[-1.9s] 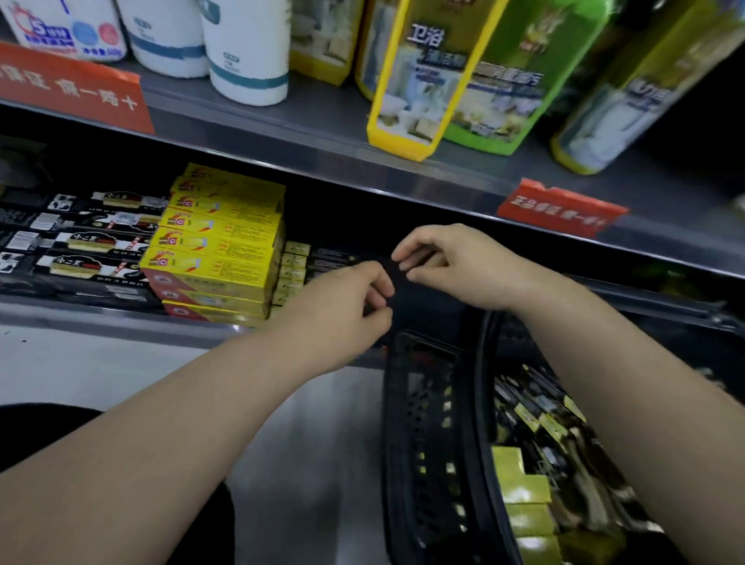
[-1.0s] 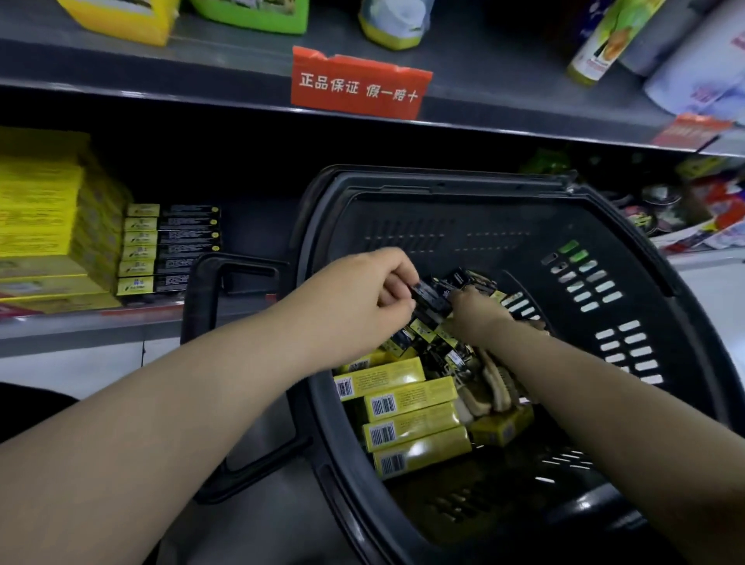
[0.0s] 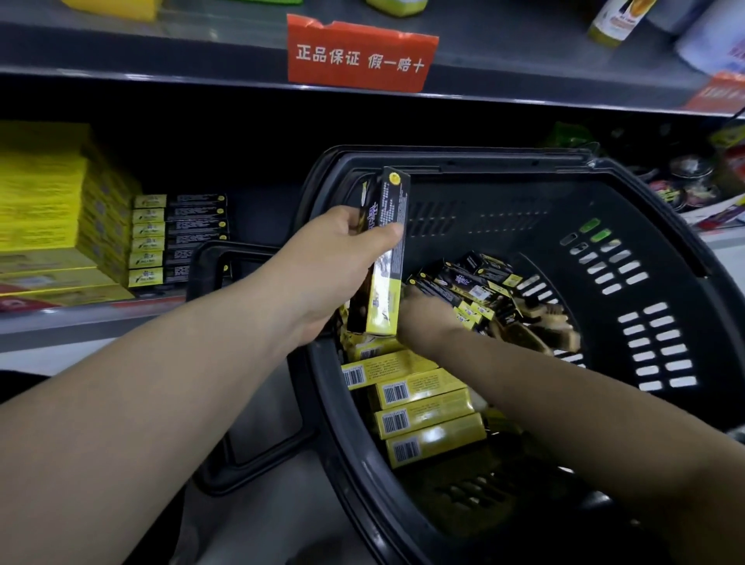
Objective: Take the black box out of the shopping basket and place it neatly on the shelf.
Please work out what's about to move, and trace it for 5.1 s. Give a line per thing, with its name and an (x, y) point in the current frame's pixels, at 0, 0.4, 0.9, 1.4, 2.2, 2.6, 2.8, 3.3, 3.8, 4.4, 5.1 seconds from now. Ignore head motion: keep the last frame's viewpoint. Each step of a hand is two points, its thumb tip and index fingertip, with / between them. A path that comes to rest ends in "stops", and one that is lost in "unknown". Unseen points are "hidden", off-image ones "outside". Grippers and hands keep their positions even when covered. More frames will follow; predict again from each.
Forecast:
black and yellow box: (383, 250) (382, 253) (370, 232) (346, 223) (48, 244) outside outside outside (7, 218) (19, 209) outside
black and yellow box: hidden (421, 248) (403, 219) (382, 209) (125, 220) (6, 205) (1, 196) (31, 201) (60, 203) (81, 196) (185, 248)
black and yellow box: hidden hidden hidden hidden (192, 231) (161, 208) (191, 148) (181, 179) (189, 191) (151, 187) (69, 176)
left hand: (400, 219)/(387, 220) (396, 218)/(366, 221) (415, 239)/(401, 219) (392, 222)/(381, 204) (102, 230)/(106, 200) outside outside (0, 194)/(7, 194) (37, 197)/(36, 195) (45, 190)/(52, 197) outside
right hand: (408, 322)/(401, 298) (429, 289)/(419, 252) (428, 309)/(432, 268) (423, 314)/(433, 296) (118, 194)/(173, 168) (148, 170)/(152, 176) (196, 121)/(213, 134) (186, 161)/(201, 160) (208, 194)/(202, 178) (71, 180)/(28, 166) (199, 260)/(199, 234)

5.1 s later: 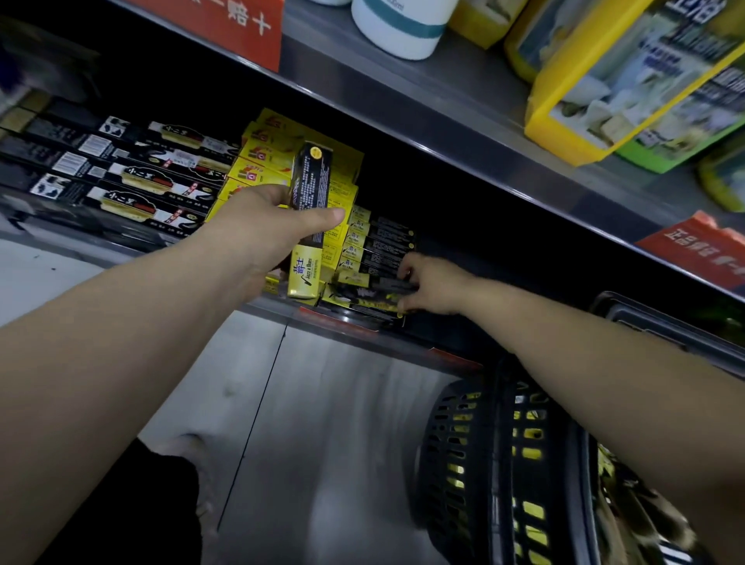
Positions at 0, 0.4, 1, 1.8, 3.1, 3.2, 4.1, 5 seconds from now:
black and yellow box: (309, 219) (310, 218) (322, 224) (403, 258) (400, 272) (398, 273) (377, 280) (377, 280)
black and yellow box: (375, 283) (365, 289) (364, 292) (375, 301) stops
black and yellow box: hidden hidden hidden hidden hidden hidden (585, 427) (610, 445)
left hand: (347, 205)/(302, 189) (342, 204)/(299, 189) (354, 211)/(321, 189) (334, 234)/(335, 222) (413, 286)/(424, 274) (452, 307)/(460, 292) (719, 476)/(705, 483) (646, 457)/(606, 427)
right hand: (395, 307)/(398, 280) (384, 314)/(379, 277) (380, 324)/(381, 275) (427, 273)/(421, 254) (396, 301)/(397, 246) (420, 283)/(422, 247) (580, 466)/(592, 441) (606, 454)/(611, 410)

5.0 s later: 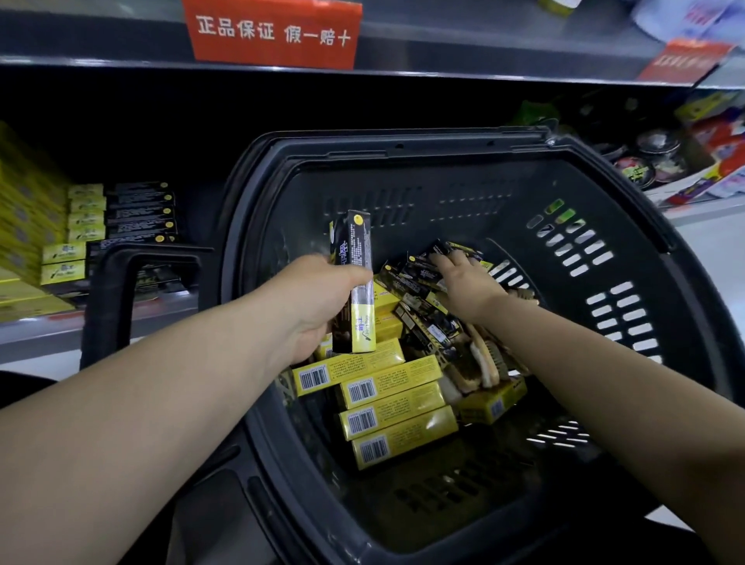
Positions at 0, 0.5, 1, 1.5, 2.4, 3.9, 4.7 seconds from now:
black and yellow box: (357, 281) (361, 283) (363, 285) (358, 286) (341, 286) outside outside
black and yellow box: hidden hidden (407, 278) (386, 282) (383, 274) outside outside
black and yellow box: hidden hidden hidden hidden hidden (49, 188) (92, 229)
left hand: (377, 274)/(361, 267) (378, 277)/(367, 268) (379, 277)/(368, 268) (403, 306)/(371, 273) (399, 299)/(378, 264) outside outside
right hand: (441, 293)/(434, 252) (443, 286)/(433, 249) (388, 254)/(402, 246) (414, 282)/(410, 267) (416, 328)/(416, 314) (62, 147)/(112, 157) (138, 258)/(133, 219)

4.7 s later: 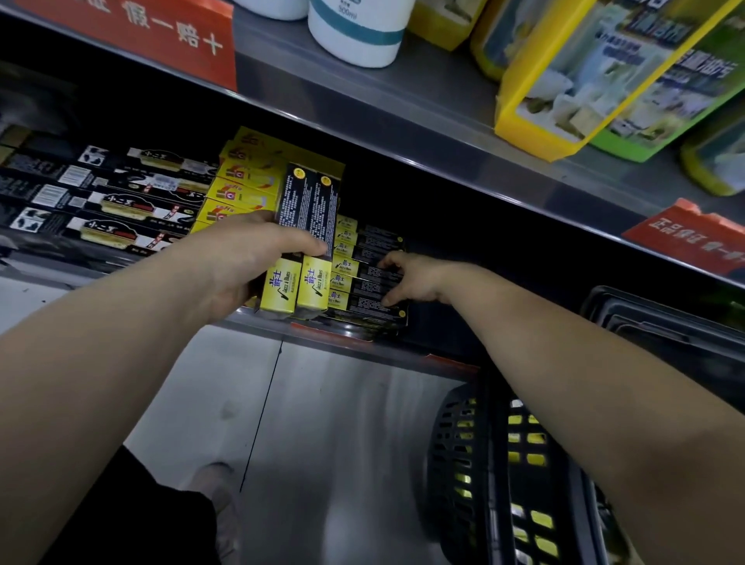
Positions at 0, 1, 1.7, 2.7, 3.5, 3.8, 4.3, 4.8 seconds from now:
black and yellow box: (289, 239) (301, 231) (307, 228) (396, 230) (379, 240) (373, 244) stops
black and yellow box: (320, 242) (379, 254) (368, 255) stops
left hand: (329, 249)/(318, 229) (347, 223)/(294, 209) (335, 219)/(301, 192) (319, 229)/(327, 220) (420, 271)/(424, 273) (611, 366)/(611, 363) (699, 497)/(689, 489) (707, 460)/(610, 427)
right hand: (380, 305)/(377, 264) (384, 224)/(385, 217) (379, 265)/(386, 257) (405, 245)/(414, 225) (412, 268)/(409, 236) (618, 400)/(615, 368) (624, 482)/(627, 441) (691, 482)/(682, 479)

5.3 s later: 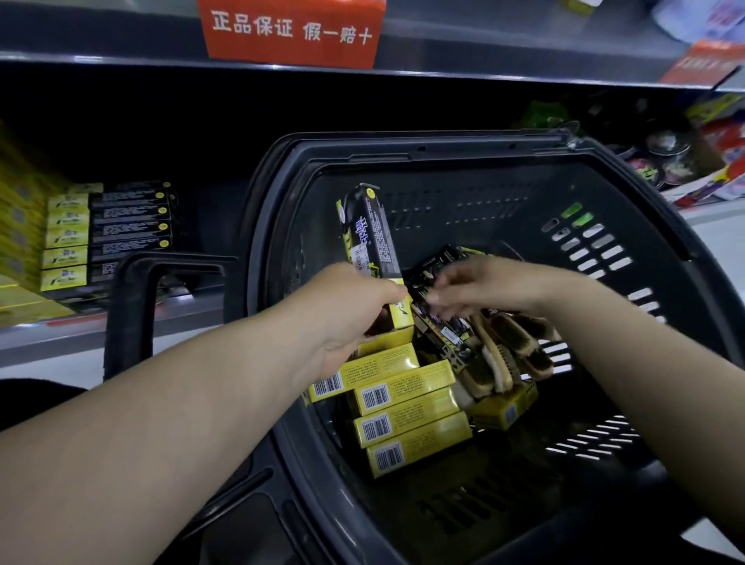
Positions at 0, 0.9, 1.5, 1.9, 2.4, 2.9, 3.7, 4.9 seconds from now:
black and yellow box: (375, 256) (383, 272) (386, 274) (384, 271) (375, 275) (380, 276) (161, 242) outside
black and yellow box: hidden (419, 275) (442, 267) (415, 272) (405, 277) (411, 278) (219, 239) outside
black and yellow box: hidden hidden hidden hidden hidden (455, 258) (310, 226) (120, 183)
left hand: (407, 298)/(387, 281) (409, 278)/(407, 272) (408, 280)/(410, 276) (416, 258)/(419, 269) (424, 298)/(404, 284) (430, 297)/(409, 283) (224, 251)/(265, 252) outside
right hand: (418, 305)/(429, 312) (429, 306)/(388, 280) (427, 246)/(406, 269) (404, 239)/(384, 249) (473, 292)/(472, 252) (450, 272)/(465, 246) (268, 142)/(247, 161) (142, 163)/(133, 171)

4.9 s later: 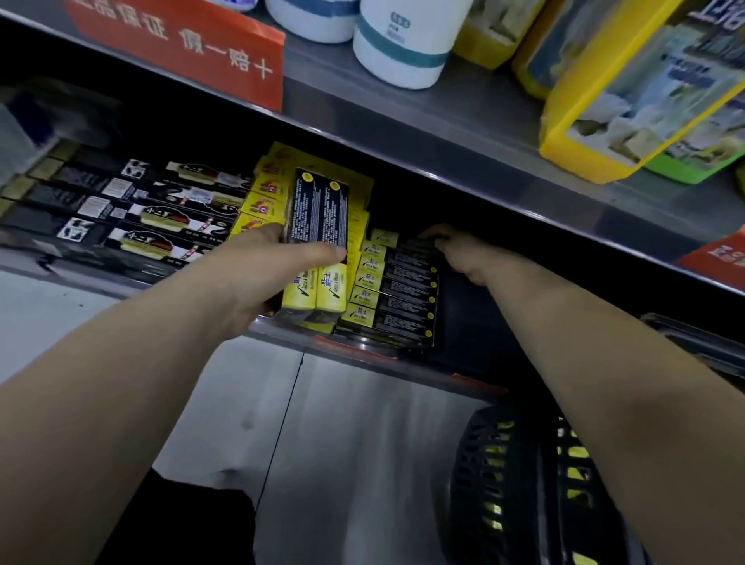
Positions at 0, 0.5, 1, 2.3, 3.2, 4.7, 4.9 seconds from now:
black and yellow box: (302, 242) (338, 254) (344, 251) (348, 256) (394, 305) (460, 353) (460, 353)
black and yellow box: (333, 247) (365, 256) (426, 259) (404, 236) hidden hidden hidden
left hand: (348, 246)/(323, 229) (387, 252)/(324, 237) (398, 225)/(339, 227) (377, 244)/(339, 234) (361, 236)/(362, 233) outside outside
right hand: (435, 240)/(418, 239) (428, 258)/(419, 226) (446, 231)/(447, 230) (411, 250)/(422, 205) (402, 337)/(395, 290) (682, 529)/(673, 504) (660, 482)/(666, 453)

